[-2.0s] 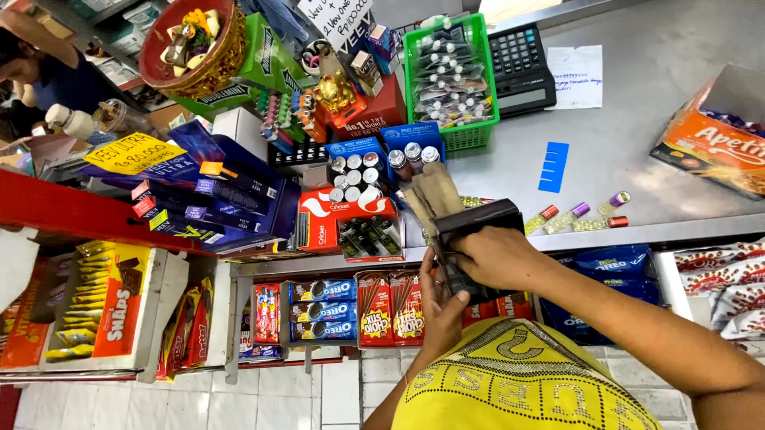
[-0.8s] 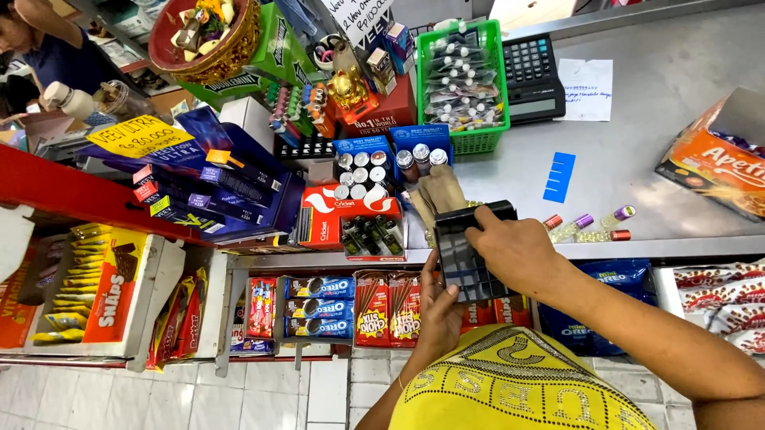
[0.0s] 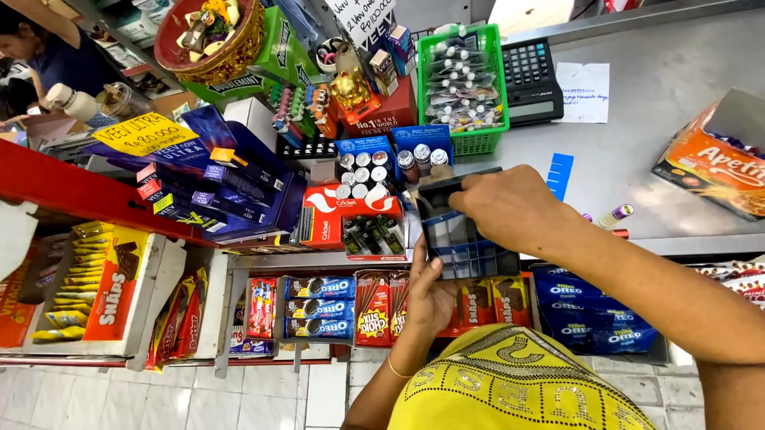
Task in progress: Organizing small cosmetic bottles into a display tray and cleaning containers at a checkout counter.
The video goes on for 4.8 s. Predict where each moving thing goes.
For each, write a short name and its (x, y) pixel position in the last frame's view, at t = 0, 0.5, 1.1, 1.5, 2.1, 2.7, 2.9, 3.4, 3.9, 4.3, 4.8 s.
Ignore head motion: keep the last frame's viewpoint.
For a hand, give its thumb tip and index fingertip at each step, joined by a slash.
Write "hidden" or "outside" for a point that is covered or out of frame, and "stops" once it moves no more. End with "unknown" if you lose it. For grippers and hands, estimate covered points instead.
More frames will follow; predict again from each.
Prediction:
black compartment display tray: (469, 233) (464, 228) (461, 225) (460, 221) (447, 219) (441, 196) (440, 193) stops
beige cleaning cloth: (433, 179) (410, 202) hidden hidden (464, 269) (477, 258) (479, 253) stops
blue slotted cardboard divider: (445, 217) (442, 211) (442, 206) (441, 205) (434, 202) (426, 174) (423, 168) (420, 163) (419, 166) stops
left hand: (437, 261)/(430, 229) (438, 259)/(423, 225) (430, 256)/(421, 224) (429, 250)/(419, 222) (414, 241)/(413, 216) (400, 211)/(407, 192) (394, 205)/(412, 190) (390, 203)/(413, 190) (392, 203)/(415, 191) (395, 207)/(398, 183) (399, 210)/(400, 181)
right hand: (483, 204)/(464, 205) (478, 198)/(459, 197) (472, 193)/(457, 191) (471, 192)/(456, 190) (465, 187)/(461, 192) (453, 160)/(459, 167) (449, 151)/(451, 157) (445, 148)/(449, 155) (448, 150)/(448, 157) (458, 151)/(460, 158) (457, 155)/(465, 162)

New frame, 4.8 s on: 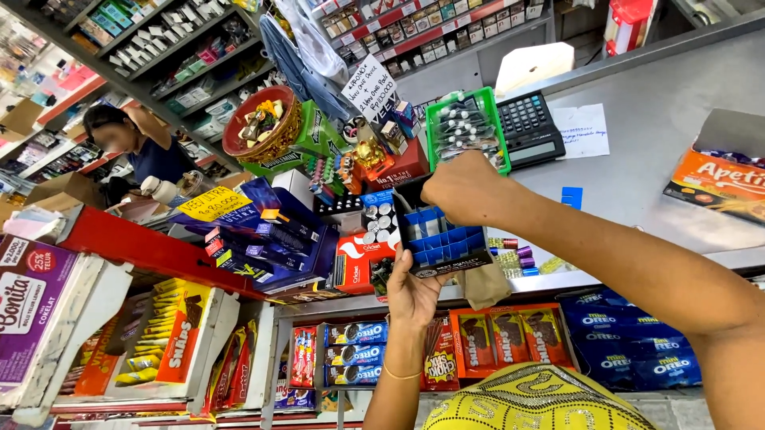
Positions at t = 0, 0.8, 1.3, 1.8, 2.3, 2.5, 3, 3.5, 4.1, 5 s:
black compartment display tray: (441, 231) (425, 235) (440, 247) (445, 247) (443, 249) (443, 248) (450, 251) (437, 254) (439, 258) (438, 265)
blue slotted cardboard divider: (571, 198) (571, 198) (571, 198) (571, 198) (571, 198) (571, 198) (571, 198) (571, 198) (555, 197) (538, 196)
blue slotted cardboard divider: (423, 215) (421, 230) (435, 243) (440, 244) (440, 245) (441, 246) (445, 248) (433, 251) (434, 254) (433, 259)
left hand: (408, 252)/(409, 228) (429, 274)/(399, 260) (463, 289)/(407, 272) (467, 288)/(421, 272) (457, 290)/(426, 270) (457, 294)/(427, 268) (465, 305)/(429, 268) (444, 300)/(415, 273) (442, 305)/(414, 276) (437, 311)/(414, 284)
right hand: (450, 201)/(456, 206) (450, 222)/(455, 218) (473, 255)/(480, 246) (478, 251)/(481, 242) (476, 246)/(475, 239) (465, 254)/(465, 246) (463, 269)/(462, 261) (535, 191)/(540, 181) (544, 212)/(544, 197) (554, 209)/(555, 206)

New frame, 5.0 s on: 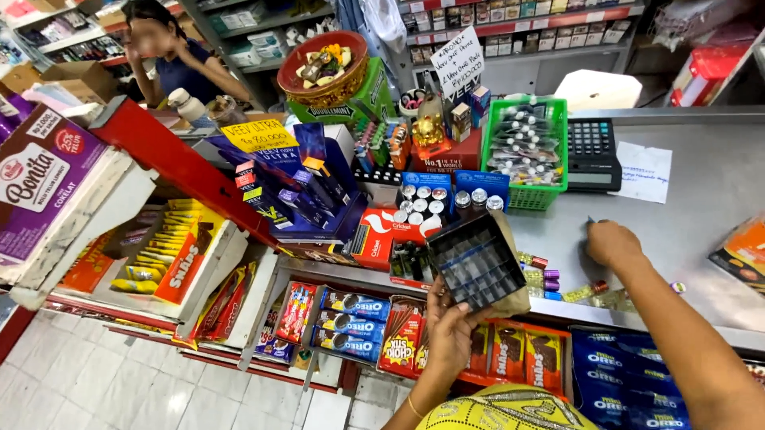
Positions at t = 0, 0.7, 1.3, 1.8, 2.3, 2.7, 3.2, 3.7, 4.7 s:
black compartment display tray: (476, 263) (503, 280) (510, 284) (511, 278) (514, 272) (534, 281) (532, 288) stops
beige cleaning cloth: (510, 299) (480, 229) (479, 231) (487, 226) (483, 225) (486, 236) stops
blue slotted cardboard divider: (589, 223) (495, 244) (476, 246) (494, 244) (615, 228) (578, 238) (533, 260) (521, 267) (512, 250)
blue slotted cardboard divider: (472, 256) (496, 266) (496, 271) (501, 267) (512, 263) (530, 269) (521, 276) stops
left hand: (464, 308)/(443, 274) (474, 309)/(468, 277) (485, 320)/(476, 285) (485, 316)/(475, 281) (486, 308)/(478, 278) (503, 310)/(493, 278) (501, 319)/(494, 286) stops
right hand: (596, 241)/(597, 238) (518, 243)/(502, 234) (505, 250)/(491, 240) (528, 243)/(526, 242) (601, 264)/(617, 257) (561, 245)/(552, 230) (541, 252)/(533, 252) (530, 258)/(527, 259) (540, 262)/(532, 260)

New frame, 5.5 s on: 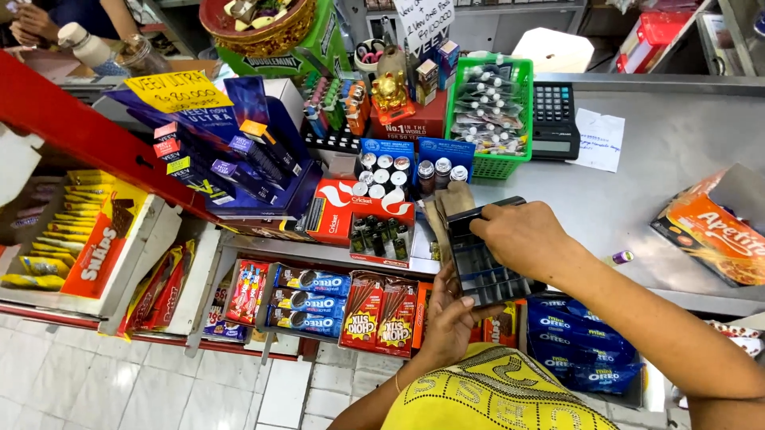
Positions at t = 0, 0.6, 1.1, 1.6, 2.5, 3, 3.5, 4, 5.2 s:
black compartment display tray: (493, 256) (476, 244) (489, 249) (500, 256) (502, 257) (495, 258) stops
blue slotted cardboard divider: (469, 236) (463, 212) (531, 177) (539, 182) (503, 228) (482, 230) (481, 231) (480, 234) (474, 244)
blue slotted cardboard divider: (477, 247) (471, 235) (486, 241) (498, 245) (499, 244) (488, 247) (487, 244) (484, 247) (480, 259)
left hand: (470, 301)/(456, 256) (455, 287)/(441, 251) (468, 294)/(452, 251) (472, 295)/(461, 255) (474, 293)/(461, 257) (469, 296)/(457, 259) (469, 296)/(454, 257) (472, 299)/(454, 256) (475, 305)/(459, 259)
right hand: (493, 235)/(490, 231) (493, 209)/(480, 197) (539, 193)/(534, 139) (549, 181)/(550, 155) (543, 228)/(543, 223) (518, 226)/(512, 223) (515, 227)/(508, 220) (520, 234)/(510, 225) (506, 256)/(495, 251)

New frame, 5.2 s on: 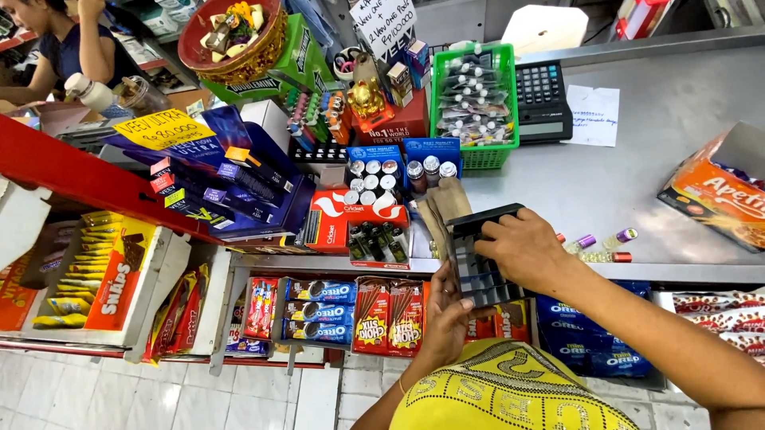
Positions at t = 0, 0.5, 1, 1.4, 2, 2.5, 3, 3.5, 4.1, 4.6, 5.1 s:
black compartment display tray: (485, 257) (478, 243) (486, 250) (450, 261) (469, 265) (452, 263) (434, 256) (444, 264) (480, 271) (483, 270) (426, 257)
beige cleaning cloth: (442, 205) (444, 194) (448, 196) (445, 199) (444, 210) (444, 203) (455, 201) (446, 203) (441, 209) (443, 210) (459, 217)
blue slotted cardboard divider: (466, 242) (471, 224) (482, 232) (445, 244) (446, 247) (447, 249) (429, 239) (439, 249) hidden hidden hidden
blue slotted cardboard divider: (473, 257) (474, 239) (483, 246) (448, 257) (449, 259) (450, 261) (433, 252) (443, 261) hidden hidden hidden
yellow roll-on bottle with red cap: hidden hidden hidden (492, 218) (492, 218) (492, 218) (492, 218) (488, 221) (464, 239) (427, 239) (406, 240)
left hand: (471, 304)/(453, 259) (456, 293)/(447, 250) (462, 296)/(450, 252) (435, 307)/(418, 267) (455, 326)/(434, 271) (438, 306)/(424, 271) (418, 299)/(407, 269) (425, 309)/(411, 272) (457, 317)/(443, 271) (457, 321)/(444, 273) (412, 298)/(402, 270)
right hand: (499, 251)/(488, 247) (539, 218)/(541, 185) (553, 228)/(539, 217) (513, 259)/(494, 239) (481, 289)/(460, 270) (502, 251)/(478, 228) (518, 232)/(515, 219) (504, 226)/(517, 228) (502, 262)/(490, 253) (467, 270)/(454, 259) (503, 206)/(502, 204)

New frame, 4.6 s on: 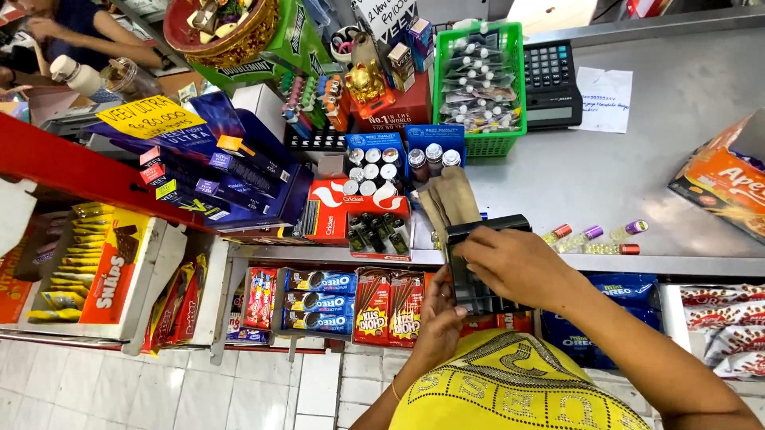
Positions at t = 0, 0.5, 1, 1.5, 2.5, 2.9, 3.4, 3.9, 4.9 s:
black compartment display tray: (490, 263) (431, 248) (431, 252) (443, 253) (470, 250) (462, 252) (419, 244) (437, 250) (464, 255)
beige cleaning cloth: (449, 199) (466, 207) (468, 211) (459, 193) (448, 195) (448, 192) (466, 217) (464, 202) (444, 194)
yellow roll-on bottle with red cap: (437, 239) (412, 235) (412, 241) (418, 242) (420, 243) (422, 244) (375, 235) (392, 241) (427, 245)
roll-on bottle with blue cap: hidden hidden hidden hidden hidden hidden (488, 204) (532, 182) (451, 239)
left hand: (463, 314)/(449, 265) (416, 291)/(405, 262) (416, 297)/(405, 264) (428, 299)/(411, 261) (455, 301)/(441, 258) (442, 298)/(434, 262) (406, 291)/(395, 258) (419, 296)/(410, 261) (445, 302)/(434, 260)
right hand: (475, 264)/(461, 253) (513, 197)/(512, 195) (488, 216)/(488, 213) (488, 192)/(489, 190) (443, 251)/(440, 246) (442, 259)/(433, 247) (497, 214)/(481, 196) (545, 187)/(545, 167) (475, 253)/(456, 242)

